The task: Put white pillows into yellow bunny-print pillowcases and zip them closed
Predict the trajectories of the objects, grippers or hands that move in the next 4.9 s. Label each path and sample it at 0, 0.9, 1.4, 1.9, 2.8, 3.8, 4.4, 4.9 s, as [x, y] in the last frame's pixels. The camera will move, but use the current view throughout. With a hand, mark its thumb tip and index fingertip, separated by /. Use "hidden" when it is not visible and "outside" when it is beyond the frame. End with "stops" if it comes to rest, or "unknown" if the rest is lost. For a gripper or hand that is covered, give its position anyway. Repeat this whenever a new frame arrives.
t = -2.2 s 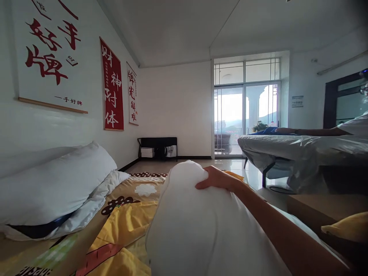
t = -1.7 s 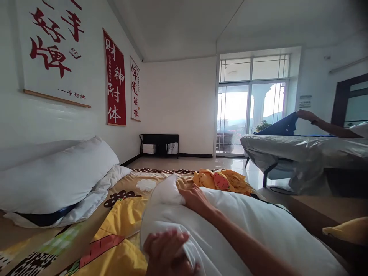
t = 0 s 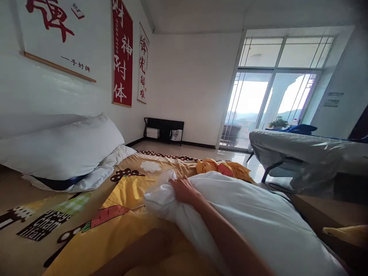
white pillow with dark blue stripe: [239, 222] [232, 218] [233, 223] [234, 227] [231, 221] [236, 221] [239, 227] [235, 222]
yellow bunny-print pillowcase: [124, 230] [136, 227] [140, 235] [156, 233] hidden [167, 236] [168, 241] [154, 220]
left hand: [170, 249]/[176, 250] [149, 206]/[152, 200] [148, 189]/[148, 189] [159, 186]/[157, 187] unknown

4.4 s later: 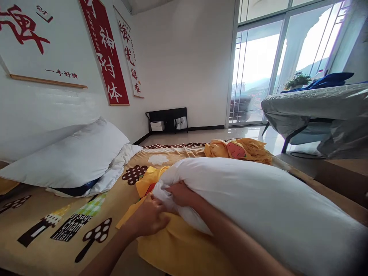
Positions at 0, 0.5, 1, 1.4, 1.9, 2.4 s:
white pillow with dark blue stripe: [256, 207] [247, 205] [246, 210] [247, 204] [244, 191] [245, 197]
yellow bunny-print pillowcase: [167, 238] [149, 218] [148, 212] [149, 209] [146, 192] [149, 188]
left hand: [167, 217]/[164, 218] [175, 215]/[172, 230] [168, 214]/[165, 217] [165, 177]/[164, 172] [174, 168]/[175, 170] [173, 180]/[173, 178]
right hand: [175, 199]/[165, 195] [185, 229]/[180, 229] [186, 185]/[181, 172] [183, 188]/[177, 185] [169, 194]/[166, 194] [188, 184]/[185, 177]

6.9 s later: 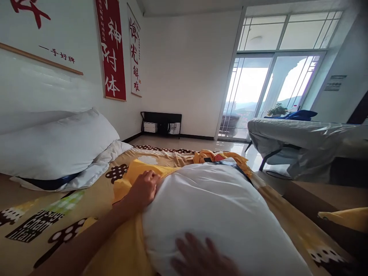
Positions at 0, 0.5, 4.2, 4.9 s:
white pillow with dark blue stripe: [213, 219] [217, 199] [209, 214] [210, 216]
yellow bunny-print pillowcase: [127, 215] [139, 218] [128, 209] [121, 195]
left hand: [154, 185]/[160, 182] [153, 212]/[155, 211] [167, 217]/[163, 220] [166, 170]/[171, 169]
right hand: [188, 273]/[173, 262] [163, 195]/[155, 190] [183, 175]/[184, 163] [182, 200]/[176, 199]

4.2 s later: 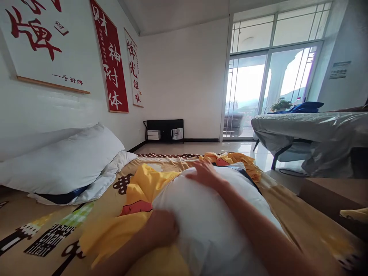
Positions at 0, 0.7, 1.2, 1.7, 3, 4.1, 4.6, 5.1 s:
white pillow with dark blue stripe: [216, 219] [216, 220] [226, 228] hidden [237, 229] [287, 258] [281, 252] [263, 256]
yellow bunny-print pillowcase: [135, 219] [126, 205] [135, 209] [140, 208] [164, 195] [194, 205] [190, 200] [182, 199]
left hand: [174, 225]/[171, 228] [169, 177]/[174, 175] [186, 184]/[191, 181] [195, 222]/[203, 219] [112, 186]/[112, 187] [113, 153]/[113, 158] [122, 148]/[120, 152] [135, 177]/[137, 168]
right hand: [186, 180]/[187, 168] [187, 205]/[181, 205] [185, 194]/[182, 191] unknown

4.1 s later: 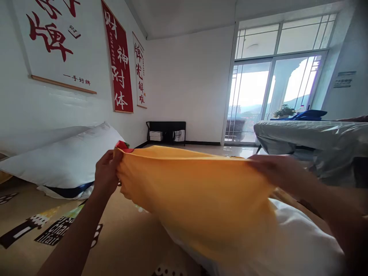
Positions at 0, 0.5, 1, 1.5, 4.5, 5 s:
white pillow with dark blue stripe: [282, 245] [277, 240] [261, 247] [242, 237] hidden hidden
yellow bunny-print pillowcase: [198, 199] [195, 195] [187, 195] [186, 190] hidden hidden
left hand: [125, 150]/[124, 154] [133, 146]/[130, 149] [144, 173]/[145, 165] [146, 179]/[144, 167] unknown
right hand: [237, 160]/[243, 168] [239, 162]/[240, 169] [230, 155]/[235, 164] [222, 155]/[223, 163] unknown

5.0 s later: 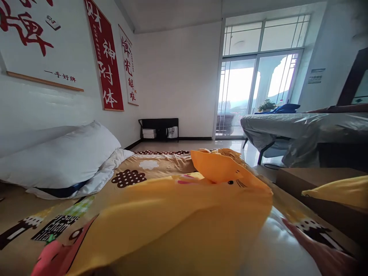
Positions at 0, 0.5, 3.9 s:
white pillow with dark blue stripe: hidden [204, 193] [192, 191]

